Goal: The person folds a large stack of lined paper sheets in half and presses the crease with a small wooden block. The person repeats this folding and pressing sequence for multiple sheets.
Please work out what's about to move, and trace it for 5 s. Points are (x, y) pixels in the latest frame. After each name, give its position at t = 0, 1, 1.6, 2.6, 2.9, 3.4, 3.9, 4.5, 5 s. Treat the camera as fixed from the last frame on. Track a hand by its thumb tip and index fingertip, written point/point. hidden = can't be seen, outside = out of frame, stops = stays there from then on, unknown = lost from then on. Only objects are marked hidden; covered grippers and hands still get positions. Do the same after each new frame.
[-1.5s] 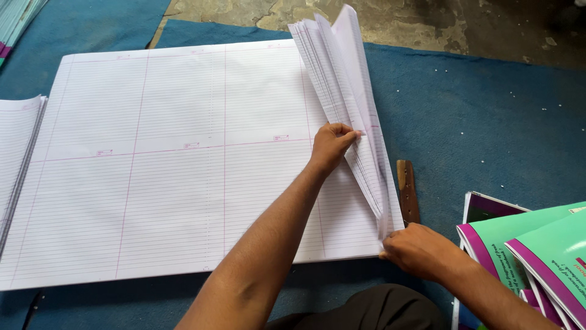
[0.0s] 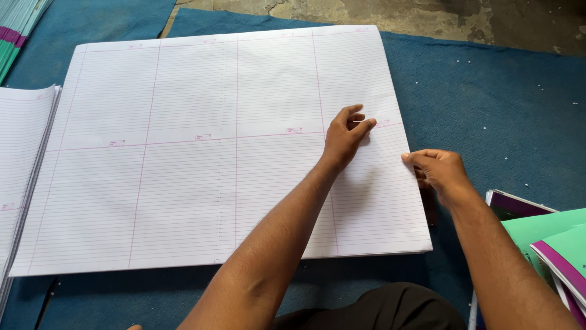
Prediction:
bunch of large lined paper sheets: (236, 142) (222, 154) (229, 146) (160, 155) (157, 154) (153, 152) (149, 150) (159, 147) (152, 151)
left hand: (373, 121)/(360, 108) (291, 137)/(290, 146) (184, 155)/(183, 158) (69, 165)/(64, 165) (64, 165)/(57, 166) (66, 165)/(59, 167) (56, 167)/(51, 168) (80, 149)/(82, 138) (180, 183)/(172, 144)
right hand: (404, 156)/(405, 165) (290, 148)/(300, 152) (262, 157)/(287, 123) (198, 163)/(220, 120) (195, 163)/(217, 122) (205, 130)/(224, 107) (205, 136)/(223, 107) (201, 142)/(218, 114) (204, 141)/(221, 113)

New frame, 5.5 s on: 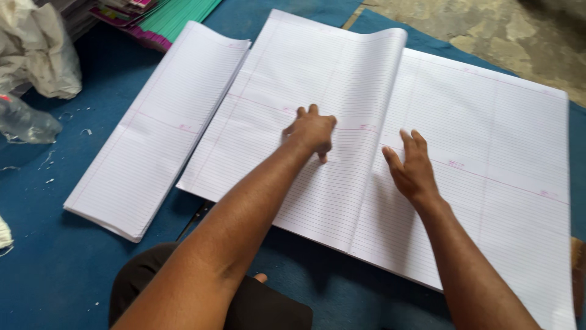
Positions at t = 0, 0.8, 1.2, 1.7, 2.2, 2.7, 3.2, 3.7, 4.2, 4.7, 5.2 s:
small brown wooden block: (579, 275) (576, 279) outside (496, 184) (390, 171) (390, 158) (401, 87) (414, 51) (411, 50) (410, 81) (397, 130)
right hand: (386, 150)/(404, 133) (567, 258)/outside (573, 258)/(584, 266) (474, 177)/(470, 164) (372, 170)/(361, 152) (372, 160)/(364, 148) (389, 99)/(385, 80) (406, 61)/(410, 42) (405, 61)/(410, 43) (398, 91)/(397, 72) (384, 135)/(378, 117)

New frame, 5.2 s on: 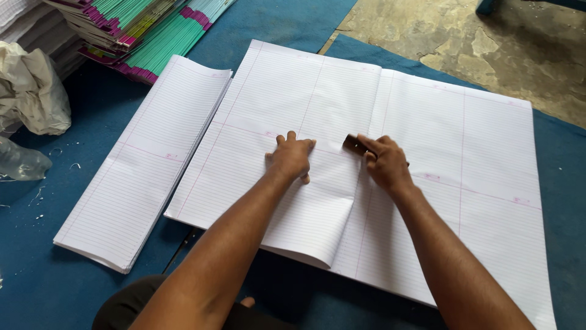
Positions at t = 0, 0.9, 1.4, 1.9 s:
small brown wooden block: (374, 153) (360, 250) (355, 262) (432, 212)
right hand: (366, 155)/(360, 138) (355, 257)/(334, 244) (355, 269)/(332, 256) (429, 216)/(435, 196)

